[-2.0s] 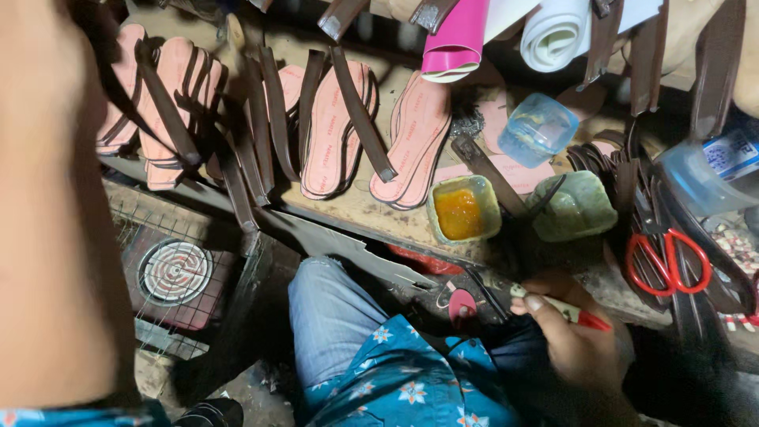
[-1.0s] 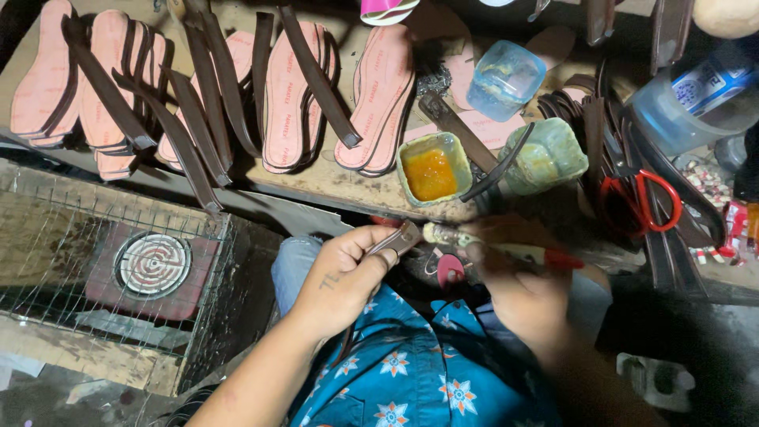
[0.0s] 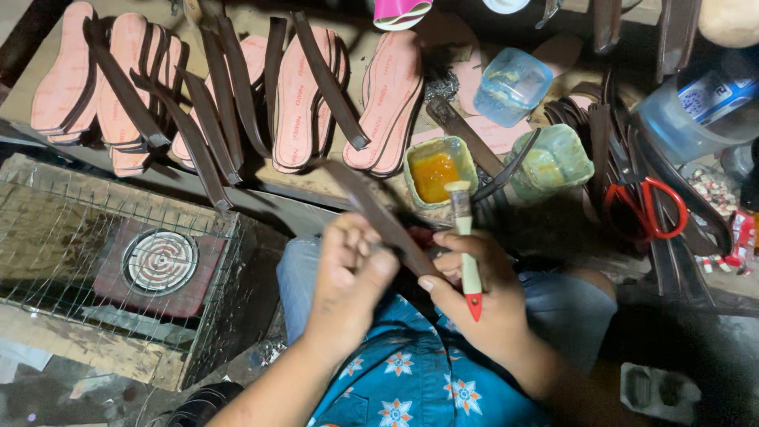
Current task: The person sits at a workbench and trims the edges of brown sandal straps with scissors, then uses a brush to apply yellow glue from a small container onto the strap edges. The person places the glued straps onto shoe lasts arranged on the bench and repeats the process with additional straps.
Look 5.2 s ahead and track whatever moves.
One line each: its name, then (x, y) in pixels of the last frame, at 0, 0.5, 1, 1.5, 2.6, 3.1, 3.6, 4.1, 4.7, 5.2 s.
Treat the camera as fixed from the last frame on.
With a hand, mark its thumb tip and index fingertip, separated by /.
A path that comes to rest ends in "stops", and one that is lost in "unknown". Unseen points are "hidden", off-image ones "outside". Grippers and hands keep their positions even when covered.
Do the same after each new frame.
glue brush with red-tipped handle: (467, 251) (505, 265) (479, 254) (469, 283) (547, 274) (550, 278) hidden hidden hidden hidden
red-handled scissors: (643, 196) (643, 196) (643, 196) (643, 196) (643, 196) (643, 196) (643, 196) (633, 190) outside outside
brown sandal strap: (397, 235) (320, 222) (313, 237) (309, 228) hidden hidden hidden hidden hidden hidden
left hand: (390, 259)/(387, 229) (384, 241)/(385, 243) (386, 244)/(389, 251) (384, 245)/(388, 253) unknown
right hand: (425, 282)/(443, 239) (527, 249)/(493, 243) (476, 253)/(463, 238) (452, 292)/(441, 283) (532, 277)/(528, 263) (550, 274)/(541, 264) (666, 239)/(677, 232) (626, 215)/(636, 201) outside (649, 219)/(683, 207)

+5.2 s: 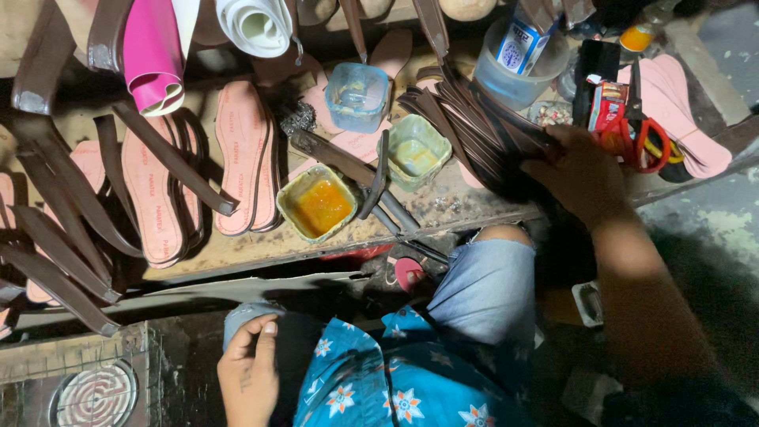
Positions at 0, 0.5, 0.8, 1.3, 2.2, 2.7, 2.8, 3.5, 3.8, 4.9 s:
glue brush with red-tipped handle: hidden (522, 137) (544, 130) (456, 289) (350, 188) (350, 183) (360, 176) (382, 243) (378, 245) (389, 235)
bunch of brown sandal straps: (522, 133) (501, 117) (503, 99) (376, 254) (266, 333) (261, 330) (262, 328) (271, 317) (272, 315) (271, 305)
brown sandal strap: hidden hidden hidden hidden hidden hidden hidden (287, 318) (290, 317) (244, 264)
left hand: (270, 327)/(274, 321) (273, 330)/(277, 323) (281, 325)/(286, 319) (369, 324)/(356, 273) (281, 324)/(290, 313) (290, 320)/(284, 305) (288, 315)/(288, 303) (305, 313)/(314, 285) (309, 311)/(314, 283) (316, 306)/(318, 307)
right hand: (528, 163)/(549, 141) (517, 155)/(533, 133) (535, 138)/(553, 123) (428, 294)/(430, 257) (344, 200)/(346, 189) (346, 194)/(344, 187) (358, 186)/(355, 180) (371, 257)/(373, 239) (370, 254)/(377, 231) (372, 235)/(357, 228)

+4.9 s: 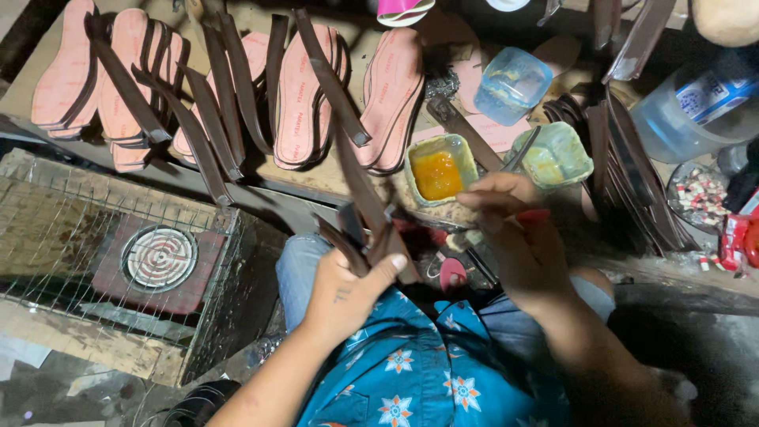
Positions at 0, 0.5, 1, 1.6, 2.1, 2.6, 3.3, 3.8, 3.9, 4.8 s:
glue brush with red-tipped handle: (504, 227) (455, 261) (451, 253) (494, 253) (545, 271) (548, 281) (538, 229) (450, 182) (454, 179) (522, 208)
bunch of brown sandal straps: (358, 243) (329, 221) (331, 224) (294, 199) (58, 135) (34, 98) (57, 139) (314, 272) (318, 272) (375, 255)
brown sandal strap: (365, 196) (290, 187) (301, 188) (273, 165) (181, 113) (101, 67) (119, 60) stops
left hand: (398, 262)/(396, 264) (365, 217)/(367, 224) (370, 225)/(371, 235) (330, 208)/(328, 215) (69, 114)/(78, 115) (102, 101)/(82, 106) (100, 128)/(95, 124) (313, 257)/(330, 258) (322, 253)/(341, 253) (400, 252)/(411, 232)
right hand: (487, 219)/(474, 208) (439, 268)/(443, 261) (441, 257)/(445, 249) (483, 255)/(485, 245) (528, 268)/(527, 259) (533, 280)/(534, 275) (521, 230)/(522, 222) (442, 191)/(448, 182) (446, 190)/(451, 182) (497, 212)/(498, 202)

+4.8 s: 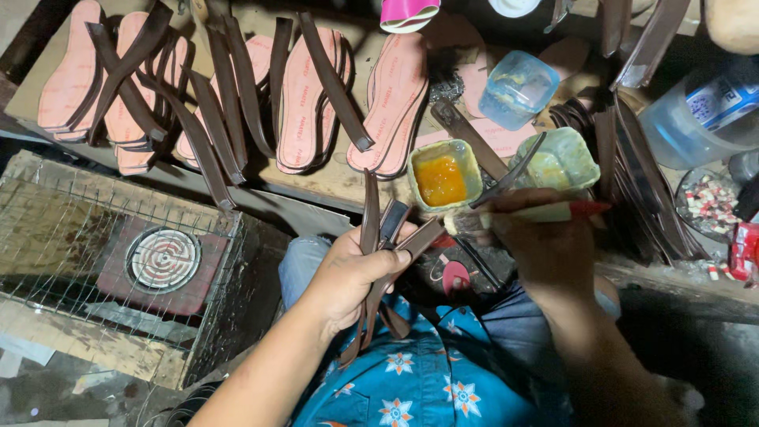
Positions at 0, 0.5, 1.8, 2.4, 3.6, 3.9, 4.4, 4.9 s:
glue brush with red-tipped handle: (527, 215) (510, 238) (481, 239) (473, 257) (453, 263) (451, 162) (452, 89) (469, 163)
bunch of brown sandal straps: (377, 261) (367, 257) (384, 251) (319, 224) (346, 232) (320, 248) (328, 277) (383, 242)
brown sandal strap: (401, 255) (391, 251) (442, 235) (299, 178) (342, 183) (373, 113) (415, 66) (421, 75)
left hand: (403, 258)/(414, 238) (392, 255)/(402, 228) (422, 276)/(425, 255) (360, 215)/(363, 223) (395, 245)/(394, 250) (350, 240)/(352, 243) (335, 261)/(354, 258) (405, 234)/(417, 234)
right hand: (501, 219)/(502, 208) (476, 232)/(481, 222) (451, 241)/(452, 236) (464, 261)/(463, 238) (429, 255)/(422, 232) (441, 169)/(438, 159) (451, 97)/(454, 82) (460, 171)/(465, 163)

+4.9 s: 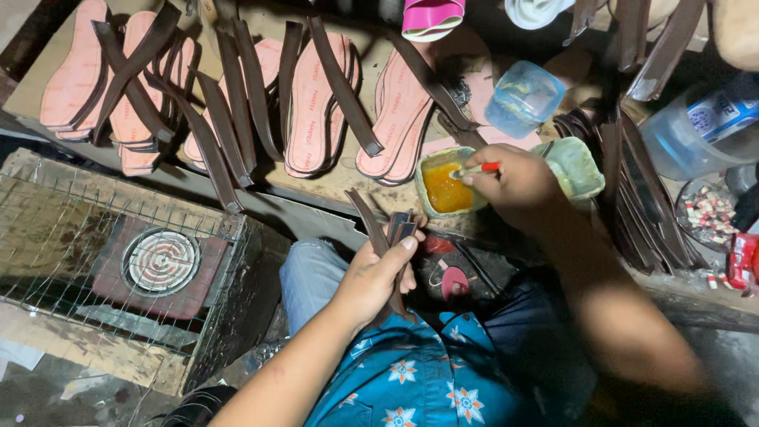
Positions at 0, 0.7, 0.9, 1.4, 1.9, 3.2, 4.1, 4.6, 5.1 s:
glue brush with red-tipped handle: (476, 170) (512, 189) (536, 213) (531, 229) (495, 268) hidden (473, 274) (475, 280) (496, 258)
bunch of brown sandal straps: (389, 247) (388, 259) (394, 268) (390, 258) (389, 255) (419, 271) (323, 229) (322, 230) (358, 232)
brown sandal strap: hidden hidden hidden (412, 252) (410, 251) (462, 259) (317, 209) (318, 210) (352, 201)
left hand: (412, 240)/(423, 239) (402, 248)/(411, 248) (402, 250)/(416, 264) (415, 261)/(426, 246) (415, 258)/(425, 248) (442, 304)/(447, 265) (356, 222)/(359, 216) (353, 222)/(354, 213) (387, 241)/(383, 232)
right hand: (466, 178)/(471, 170) (515, 196)/(512, 184) (509, 221)/(515, 211) (522, 228)/(522, 217) (470, 268)/(469, 246) (475, 268)/(468, 243) (452, 272)/(450, 262) (450, 279)/(452, 264) (464, 255)/(455, 237)

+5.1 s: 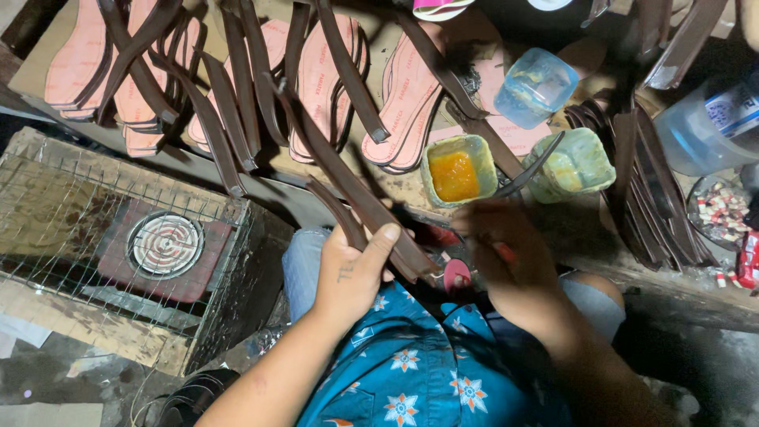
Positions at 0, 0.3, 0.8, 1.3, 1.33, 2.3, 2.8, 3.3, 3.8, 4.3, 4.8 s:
glue brush with red-tipped handle: (500, 249) (457, 222) (457, 73) (467, 66) (466, 68) (472, 243) (499, 244) (462, 273) (525, 243) (501, 218) (486, 241)
bunch of brown sandal straps: (362, 219) (368, 218) (328, 228) (340, 227) (339, 227) (340, 221) (341, 218) (373, 224) (350, 220) (367, 226) (348, 217)
brown sandal strap: (356, 187) (387, 190) (420, 64) (422, 69) stops
left hand: (391, 229)/(387, 220) (397, 231)/(401, 227) (365, 239)/(372, 244) (394, 248)/(395, 249) (394, 247)/(396, 247) (384, 221)/(387, 238) (387, 226)/(387, 246) (414, 263)/(411, 248) (373, 208)/(388, 205) (390, 226)/(412, 217) (353, 201)/(370, 210)
right hand: (468, 246)/(460, 227) (433, 237)/(427, 225) (452, 94)/(457, 84) (450, 89)/(455, 82) (449, 90)/(454, 83) (449, 243)/(447, 232) (471, 238)/(469, 225) (431, 265)/(434, 257) (474, 242)/(479, 215) (469, 219)/(474, 205) (459, 242)/(454, 225)

